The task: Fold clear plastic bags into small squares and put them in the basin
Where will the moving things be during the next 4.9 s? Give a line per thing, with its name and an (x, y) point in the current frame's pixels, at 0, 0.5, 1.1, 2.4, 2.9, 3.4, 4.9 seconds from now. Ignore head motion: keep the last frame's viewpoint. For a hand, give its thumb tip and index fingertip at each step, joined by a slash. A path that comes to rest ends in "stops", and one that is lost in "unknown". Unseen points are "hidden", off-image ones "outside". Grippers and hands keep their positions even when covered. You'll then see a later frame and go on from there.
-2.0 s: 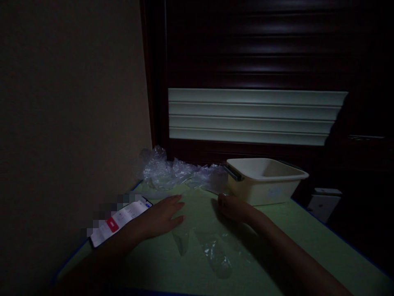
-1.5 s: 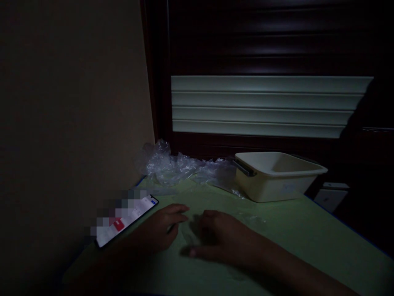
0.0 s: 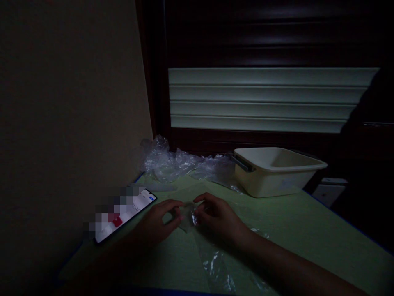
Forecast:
clear thin plastic bag: (208, 235) (209, 236) (208, 238) (215, 218) (215, 221) (219, 221) (219, 221)
left hand: (179, 215)/(184, 207) (189, 233)/(189, 236) (187, 233)/(186, 238) (190, 230)/(196, 234) (185, 234)/(195, 238) (187, 234)/(200, 235) (208, 231)/(208, 245)
right hand: (196, 212)/(193, 206) (202, 215)/(195, 214) (195, 215)/(193, 217) (217, 255)/(219, 256) unknown

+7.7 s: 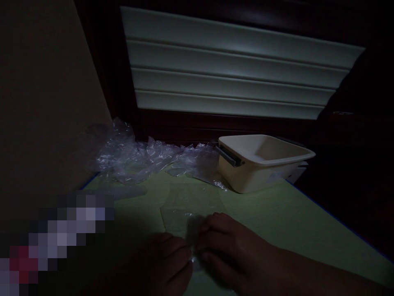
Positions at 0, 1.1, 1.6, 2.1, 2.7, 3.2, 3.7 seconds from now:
clear thin plastic bag: (195, 229) (197, 229) (199, 233) (197, 231) (203, 241) stops
left hand: (192, 263)/(191, 269) (195, 262)/(203, 262) (197, 267)/(199, 272) (195, 260)/(197, 273) (201, 271)/(197, 280) (207, 265)/(206, 259) (197, 260)/(201, 269)
right hand: (205, 258)/(195, 263) (237, 294)/outside unknown

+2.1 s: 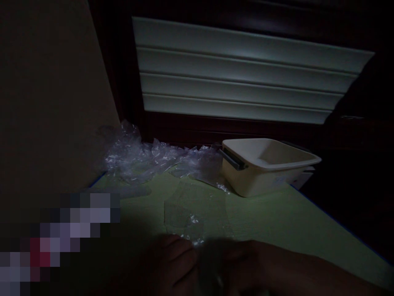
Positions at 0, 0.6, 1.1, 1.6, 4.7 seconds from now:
clear thin plastic bag: (199, 232) (206, 242) (204, 241) (204, 243) (211, 242)
left hand: (198, 260)/(199, 273) (203, 270)/(199, 279) (210, 265)/(208, 260) (200, 260)/(203, 269) (188, 237)/(187, 250)

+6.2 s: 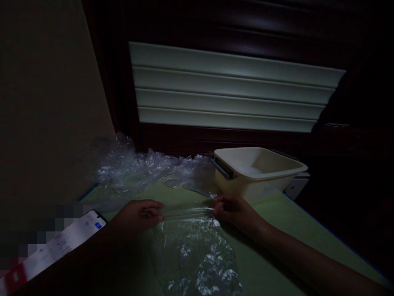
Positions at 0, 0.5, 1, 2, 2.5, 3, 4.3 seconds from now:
clear thin plastic bag: (192, 251) (194, 252) (197, 252) (198, 254) (196, 260) (199, 254) (197, 247)
left hand: (163, 217)/(164, 215) (160, 218)/(163, 222) (162, 217)/(169, 220) (160, 220)/(164, 225) (162, 224)/(164, 229) (163, 222)/(164, 228) (170, 219)/(171, 215)
right hand: (210, 213)/(212, 208) (213, 213)/(215, 218) (217, 215)/(213, 219) (220, 212)/(210, 211) (176, 226)/(173, 229) (221, 216)/(214, 221) (217, 210)/(212, 207)

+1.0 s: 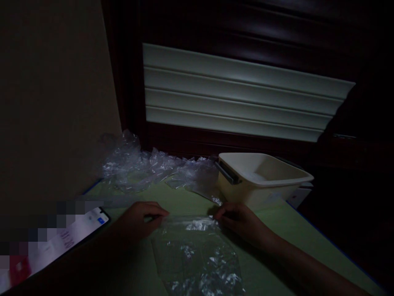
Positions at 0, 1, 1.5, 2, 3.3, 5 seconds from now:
clear thin plastic bag: (197, 255) (198, 257) (195, 263) (198, 257) (197, 249) (196, 246)
left hand: (164, 216)/(170, 220) (161, 219)/(165, 224) (163, 224)/(165, 229) (164, 222)/(164, 228) (172, 220)/(173, 215) (166, 218)/(163, 222)
right hand: (218, 219)/(214, 223) (222, 216)/(212, 215) (177, 227)/(174, 230) (223, 220)/(215, 225) (219, 214)/(214, 211) (216, 222)/(218, 220)

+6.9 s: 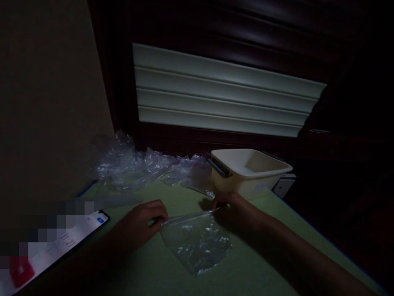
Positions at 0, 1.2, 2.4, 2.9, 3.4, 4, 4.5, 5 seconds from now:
clear thin plastic bag: (197, 240) (191, 240) (199, 246) (195, 247) (189, 241) (187, 242) (189, 241) (190, 242)
left hand: (164, 217)/(166, 227) (167, 228)/(173, 229) (160, 249)/(171, 244) (160, 241)/(166, 248) (161, 227)/(161, 214) (162, 233)/(157, 240) (160, 235)/(157, 238) (159, 233)/(161, 243)
right hand: (217, 212)/(213, 214) (195, 288)/(182, 233) (220, 255)/(208, 223) (209, 233)/(213, 225) (203, 225)/(209, 225) (201, 226)/(205, 226) (213, 233)/(209, 226) (221, 225)/(209, 221)

